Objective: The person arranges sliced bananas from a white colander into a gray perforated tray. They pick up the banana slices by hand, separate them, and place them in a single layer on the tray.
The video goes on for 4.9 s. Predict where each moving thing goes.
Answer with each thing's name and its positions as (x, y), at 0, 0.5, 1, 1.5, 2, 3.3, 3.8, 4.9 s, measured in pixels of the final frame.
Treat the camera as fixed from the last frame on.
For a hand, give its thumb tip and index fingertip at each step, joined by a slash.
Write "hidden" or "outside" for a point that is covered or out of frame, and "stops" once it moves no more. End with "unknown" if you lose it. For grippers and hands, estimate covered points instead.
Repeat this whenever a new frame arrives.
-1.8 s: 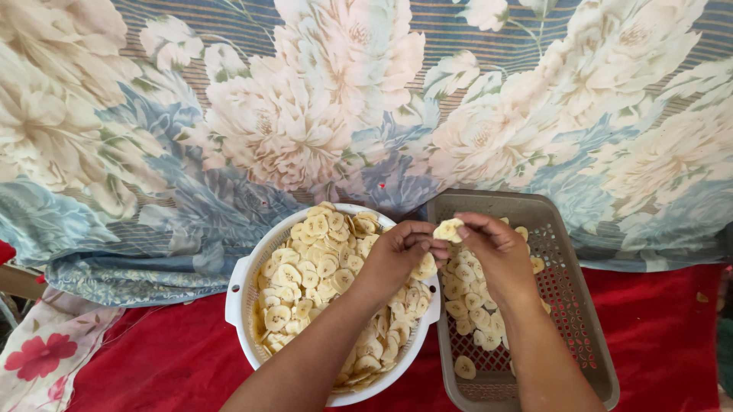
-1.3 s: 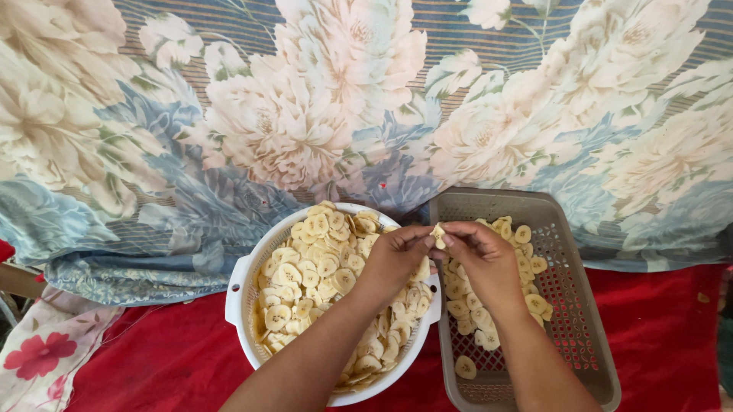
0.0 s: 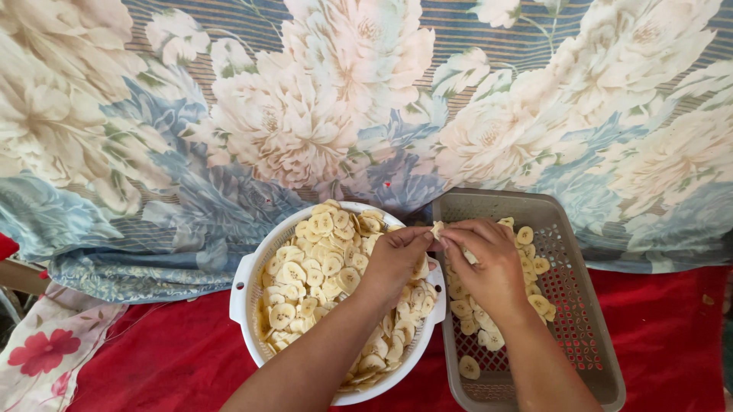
clump of banana slices: (436, 231) (438, 231) (441, 233) (427, 266) (429, 247) (447, 248) (422, 219) (435, 232)
left hand: (427, 236)/(438, 236) (429, 236)/(439, 234) (430, 238)/(439, 235) (435, 241)/(444, 242) (427, 253)/(421, 212) (441, 245)/(448, 236) (416, 223)/(421, 217) (427, 240)/(415, 207)
right hand: (445, 245)/(445, 232) (447, 244)/(447, 233) (507, 220)/(517, 216) (471, 233)/(468, 225) (443, 249)/(442, 227) (461, 243)/(456, 235) (479, 228)/(478, 215) (489, 224)/(493, 209)

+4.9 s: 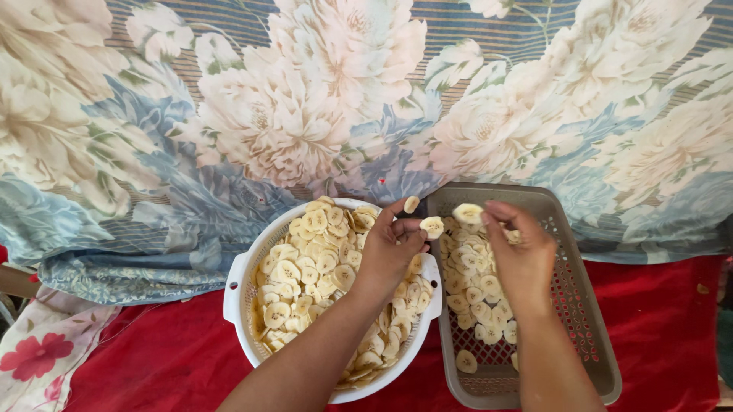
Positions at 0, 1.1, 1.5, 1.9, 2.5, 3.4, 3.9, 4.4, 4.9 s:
clump of banana slices: (431, 227) (449, 245) (440, 238) (442, 234) (451, 239) hidden hidden hidden hidden
left hand: (423, 235)/(410, 202) (445, 265)/(453, 235) (432, 245)/(434, 216) (429, 240)/(432, 210) (417, 222)/(434, 210) (347, 267)/(384, 244) (341, 277)/(356, 261) (434, 239)/(437, 224) (438, 221)/(445, 218)
right hand: (485, 218)/(489, 203) (453, 240)/(451, 226) (500, 223)/(502, 219) (475, 228)/(474, 212) (457, 237)/(454, 223) (533, 212)/(545, 205) (519, 213)/(525, 206) (455, 238)/(451, 224) (480, 226)/(474, 220)

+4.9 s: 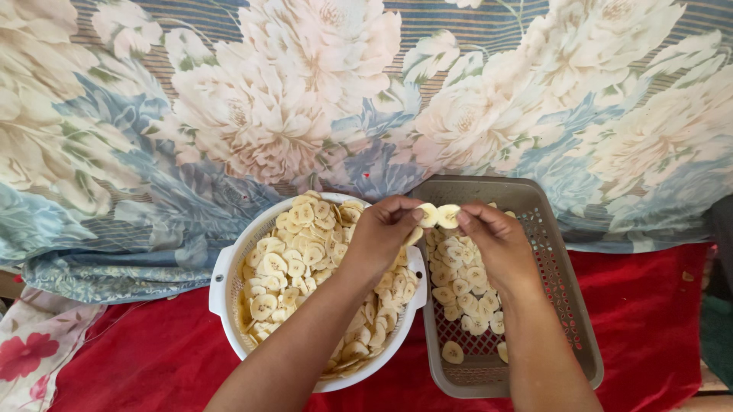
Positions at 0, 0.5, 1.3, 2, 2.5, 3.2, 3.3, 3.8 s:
banana slice: (449, 215) (480, 247) hidden hidden hidden hidden hidden hidden
left hand: (420, 213)/(427, 210) (421, 215)/(428, 210) (413, 225)/(416, 189) (413, 224)/(413, 190) (425, 229)/(423, 194) (415, 218)/(411, 186) (411, 214)/(407, 184) (422, 225)/(418, 190)
right hand: (462, 217)/(457, 212) (476, 206)/(481, 197) (422, 238)/(421, 220) (480, 200)/(479, 196) (428, 224)/(440, 208) (449, 216)/(450, 200) (461, 210)/(462, 198) (452, 217)/(453, 200)

